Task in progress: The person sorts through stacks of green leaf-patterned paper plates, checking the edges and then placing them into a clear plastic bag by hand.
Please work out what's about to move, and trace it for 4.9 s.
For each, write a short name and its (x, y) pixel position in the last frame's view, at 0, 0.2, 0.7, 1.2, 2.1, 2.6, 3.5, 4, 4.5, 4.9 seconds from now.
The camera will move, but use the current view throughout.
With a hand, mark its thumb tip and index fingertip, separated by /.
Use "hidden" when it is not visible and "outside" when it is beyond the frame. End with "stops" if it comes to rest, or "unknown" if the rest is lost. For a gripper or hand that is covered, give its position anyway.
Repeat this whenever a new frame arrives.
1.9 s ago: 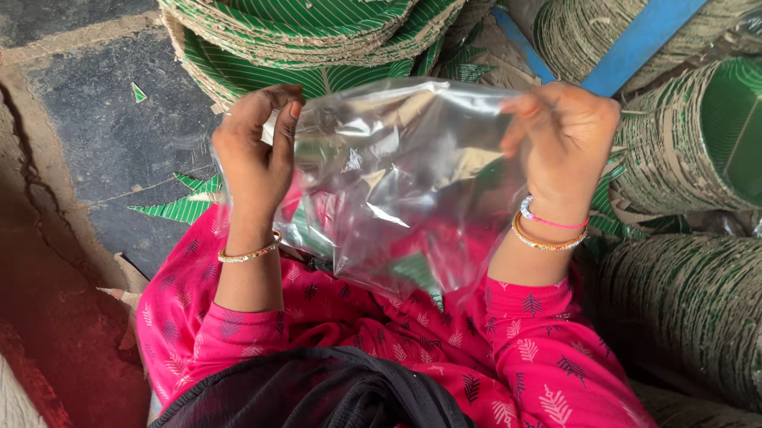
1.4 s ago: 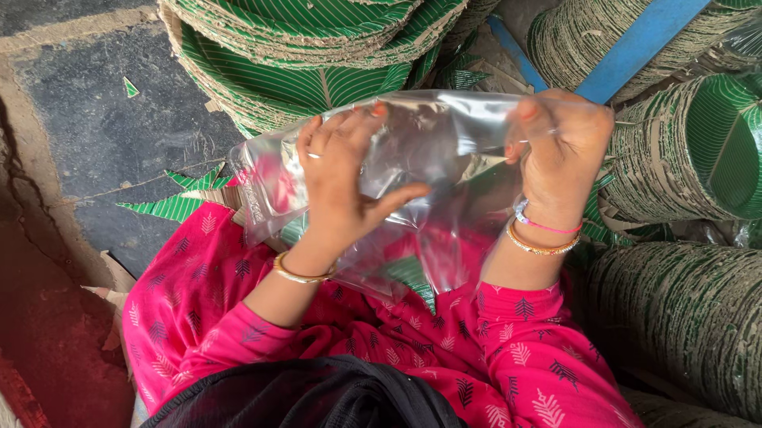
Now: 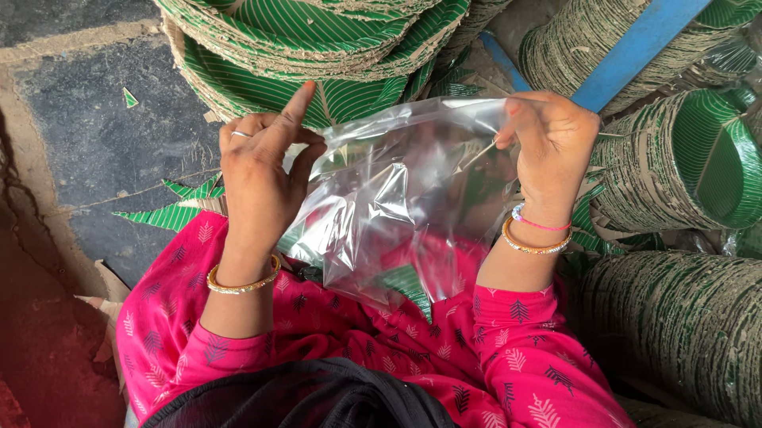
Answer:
clear plastic bag: (399, 190) (404, 182) (387, 194) (405, 144) (335, 171) (314, 139) (297, 128) (313, 152) (320, 142) (338, 159)
left hand: (324, 147)/(313, 87) (332, 155)/(311, 75) (314, 128)/(289, 132) (419, 183)/(396, 97) (219, 98)/(187, 123) (176, 87)/(170, 109) (113, 83)/(136, 65) (154, 81)/(164, 78) (172, 84)/(186, 74) (198, 90)/(202, 79)
right hand: (512, 98)/(506, 106) (515, 96)/(507, 97) (490, 117)/(495, 105) (404, 159)/(415, 147) (453, 150)/(451, 136) (462, 134)/(477, 78) (428, 117)/(431, 108) (442, 110)/(468, 94) (458, 107)/(464, 79) (457, 112)/(478, 94)

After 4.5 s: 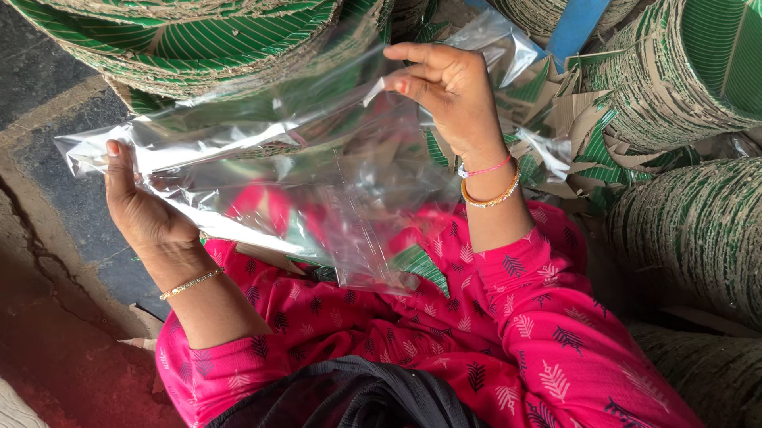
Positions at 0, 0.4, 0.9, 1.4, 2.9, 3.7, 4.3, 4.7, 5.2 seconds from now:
clear plastic bag: (268, 160) (290, 172) (303, 140) (317, 120) (398, 159) (400, 165) (403, 155) (398, 125) (390, 132)
left hand: (108, 145)/(124, 130) (137, 143)/(141, 130) (157, 143)/(151, 137) (169, 139)/(137, 128) (333, 202)/(337, 196) (356, 192)/(346, 168) (359, 198)/(365, 194) (329, 160)/(334, 168) (346, 166)/(374, 156)
right hand: (395, 85)/(392, 53) (394, 91)/(410, 66) (433, 67)/(437, 24) (532, 52)/(542, 32) (464, 96)/(478, 102) (426, 108)/(445, 111) (424, 124)/(459, 100) (375, 195)/(380, 175) (369, 189)/(367, 144)

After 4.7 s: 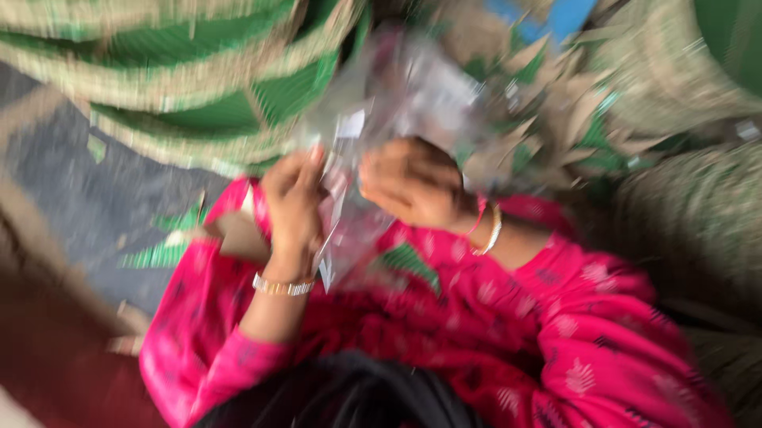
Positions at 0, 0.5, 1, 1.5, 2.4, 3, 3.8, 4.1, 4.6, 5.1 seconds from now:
clear plastic bag: (387, 113) (379, 120) (388, 105) (391, 109) (362, 110) (334, 119) (326, 194) (312, 192) stops
left hand: (319, 154)/(325, 162) (335, 161)/(365, 146) (346, 180)/(346, 121) (345, 165)/(300, 105) (270, 162)/(263, 145) (248, 155)/(239, 141) (401, 216)/(398, 207) (387, 191)/(374, 150) (353, 174)/(342, 171) (354, 176)/(339, 174)
right hand: (367, 190)/(368, 171) (361, 183)/(354, 137) (361, 189)/(367, 103) (395, 234)/(352, 205) (442, 68)/(457, 66) (435, 85)/(446, 79) (387, 166)/(426, 156) (376, 200)/(397, 170) (384, 204)/(380, 171) (386, 192)/(389, 184)

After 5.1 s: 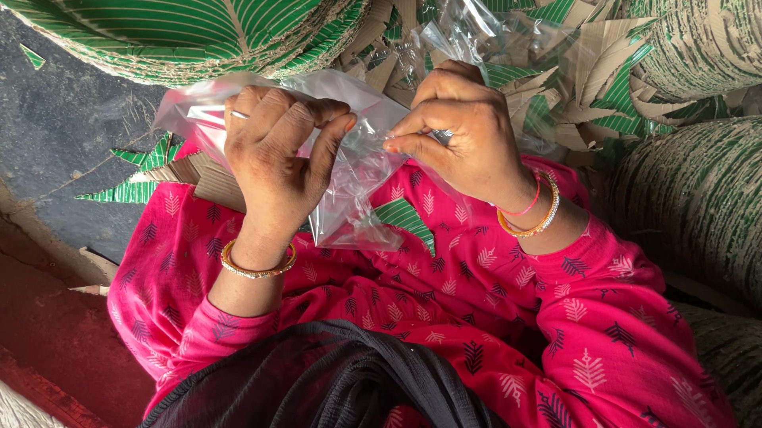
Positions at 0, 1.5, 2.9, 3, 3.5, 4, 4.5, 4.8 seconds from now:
clear plastic bag: (304, 131) (357, 165) (444, 83) (453, 75) (390, 106) (414, 116) stops
left hand: (356, 120)/(339, 116) (361, 174)/(326, 143) (367, 123)/(375, 125) (368, 125)/(374, 124) (423, 161)/(395, 161) (440, 211)/(413, 188) (426, 198)/(422, 192) (425, 199)/(414, 187)
right hand: (391, 144)/(396, 135) (430, 178)/(437, 169) (561, 16)/outside outside (408, 59)/(411, 22) (435, 67)/(431, 32) (432, 71)/(428, 39) (441, 58)/(432, 35)

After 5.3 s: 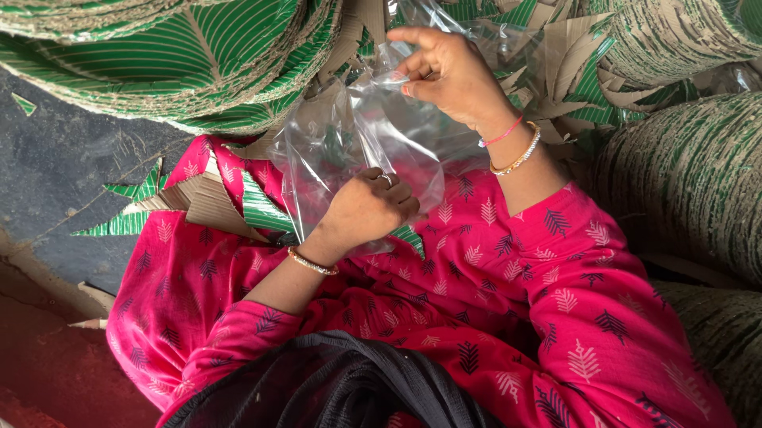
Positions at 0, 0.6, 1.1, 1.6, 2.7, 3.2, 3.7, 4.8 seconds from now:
clear plastic bag: (387, 137) (363, 147) (240, 207) (256, 196) (250, 192) (272, 186) (301, 162) (314, 142)
left hand: (408, 214)/(399, 209) (289, 164)/(272, 165) outside/(33, 201) (201, 169)/(109, 170) (350, 205)/(343, 203) (178, 161)/(187, 175) (153, 153)/(158, 167) (179, 161)/(174, 168)
right hand: (403, 91)/(390, 36) (417, 98)/(438, 82) (401, 207)/(406, 180) (381, 184)/(401, 161) (398, 197)/(413, 188) (427, 154)/(414, 132) (445, 105)/(432, 106) (454, 93)/(470, 101)

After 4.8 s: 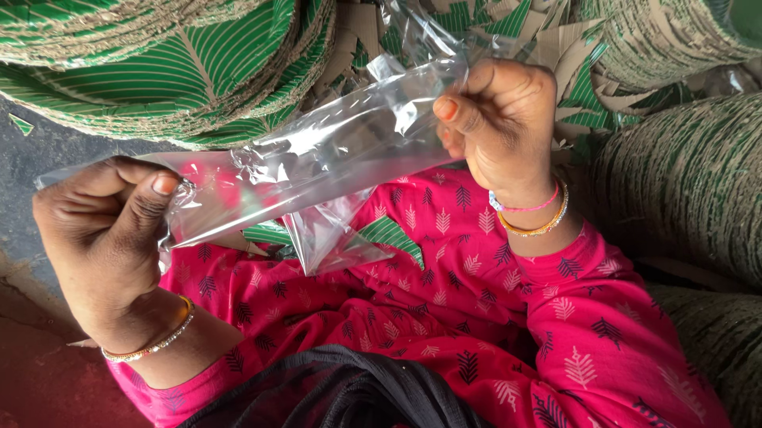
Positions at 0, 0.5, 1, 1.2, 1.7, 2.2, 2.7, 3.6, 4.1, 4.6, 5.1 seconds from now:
clear plastic bag: (304, 155) (294, 154) (288, 165) (281, 162) (211, 191) (232, 211) (258, 206) (261, 211) (277, 198) (326, 185) (240, 177)
left hand: (169, 177)/(166, 183) (159, 179)/(162, 190) (136, 164)/(144, 176) (143, 145)/(146, 162) (390, 231)/(351, 153) (312, 182)/(297, 183) (318, 208)/(301, 181) (349, 194)/(338, 186) (253, 198)/(253, 206) (262, 194)/(253, 188) (125, 176)/(130, 175)
right hand: (440, 105)/(456, 111) (475, 84)/(452, 94) (433, 110)/(422, 89) (427, 117)/(429, 86) (366, 194)/(387, 173) (363, 194)/(358, 173) (352, 210)/(384, 193) (347, 197)/(366, 182) (388, 109)/(389, 108) (411, 74)/(404, 82) (362, 220)/(357, 180)

